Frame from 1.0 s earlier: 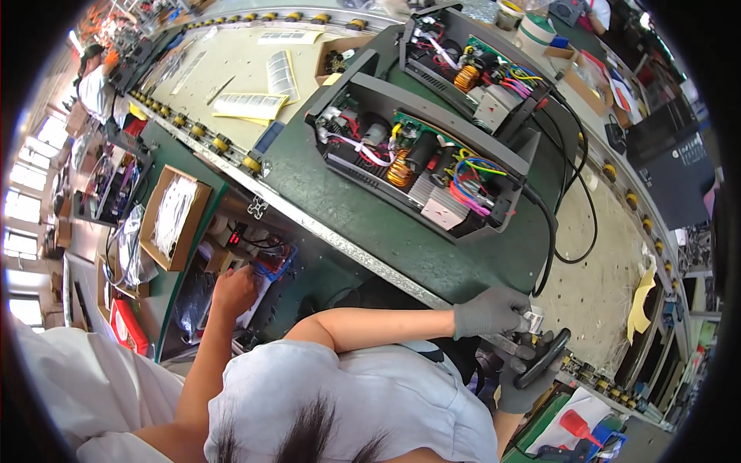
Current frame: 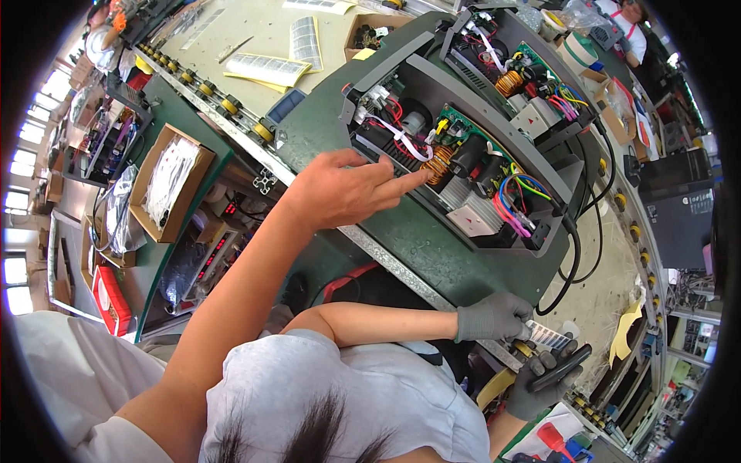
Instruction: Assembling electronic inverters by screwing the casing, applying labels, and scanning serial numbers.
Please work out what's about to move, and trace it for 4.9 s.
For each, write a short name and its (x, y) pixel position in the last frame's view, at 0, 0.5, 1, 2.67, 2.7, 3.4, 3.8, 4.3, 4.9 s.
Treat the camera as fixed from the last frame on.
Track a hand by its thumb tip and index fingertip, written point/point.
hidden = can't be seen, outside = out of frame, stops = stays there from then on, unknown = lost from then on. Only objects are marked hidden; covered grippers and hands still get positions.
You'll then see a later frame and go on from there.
black handheld barcode scanner: (560, 368) (562, 367) (561, 368) (566, 372) (566, 372) (566, 382) (564, 375) (560, 367) (514, 380)
strip of barcode labels: (546, 337) (547, 336) (545, 337) (548, 331) (548, 331) (550, 339) (531, 344) (533, 334) (533, 320)
left hand: (525, 337)/(521, 333) (526, 338)/(524, 330) (522, 338)/(520, 332) (423, 177)/(430, 166) (420, 170)/(427, 159) (420, 190)/(428, 170) (519, 363)/(563, 320) (523, 335)/(526, 326) (515, 320)/(517, 309)
right hand: (578, 372)/(577, 342) (579, 371)/(575, 342) (578, 371)/(574, 339) (581, 373)/(575, 351) (582, 373)/(576, 351) (583, 380)/(580, 353) (576, 378)/(571, 344) (569, 362)/(557, 342) (526, 365)/(501, 357)

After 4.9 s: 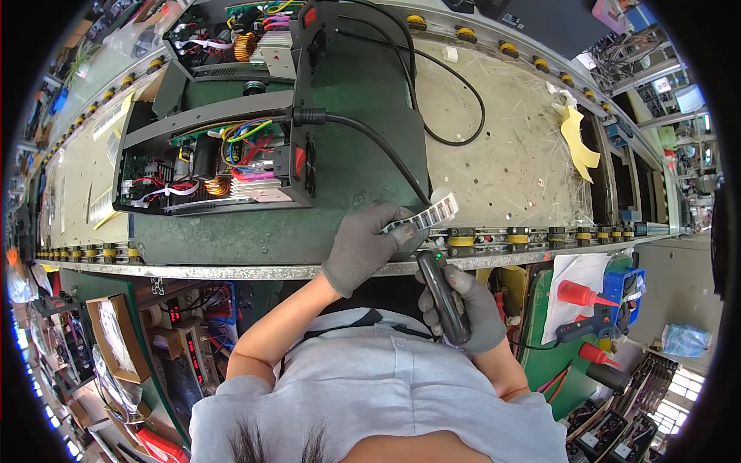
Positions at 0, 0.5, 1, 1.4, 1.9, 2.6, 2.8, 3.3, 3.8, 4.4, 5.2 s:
black handheld barcode scanner: (442, 296) (444, 295) (450, 294) (463, 290) (536, 41) outside outside stops
strip of barcode labels: (431, 215) (435, 217) (436, 215) (440, 207) (482, 209) (489, 224) (491, 228) (467, 206) (549, 267) (560, 326) hidden
green conveyor pallet: (307, 150) (307, 150) (307, 150) (307, 150) (307, 150) (307, 150) (307, 150) (307, 150) (307, 150) (306, 135) (322, 122)
left hand: (409, 231)/(405, 219) (411, 235)/(407, 222) (412, 232)/(407, 221) (417, 226)/(416, 213) (474, 219)/(476, 208) (476, 223)/(479, 222) (472, 233)/(478, 223) (464, 217)/(468, 191) (400, 233)/(403, 213) (347, 247)/(346, 220) (434, 264)/(435, 223)
right hand: (454, 267)/(424, 277) (459, 267)/(427, 274) (462, 266)/(433, 272) (481, 264)/(445, 267) (540, 25)/(536, 26) outside outside/(494, 1) (529, 168)/(518, 171) (560, 270)/(559, 260) (571, 316)/(577, 320) (503, 208)/(500, 202)

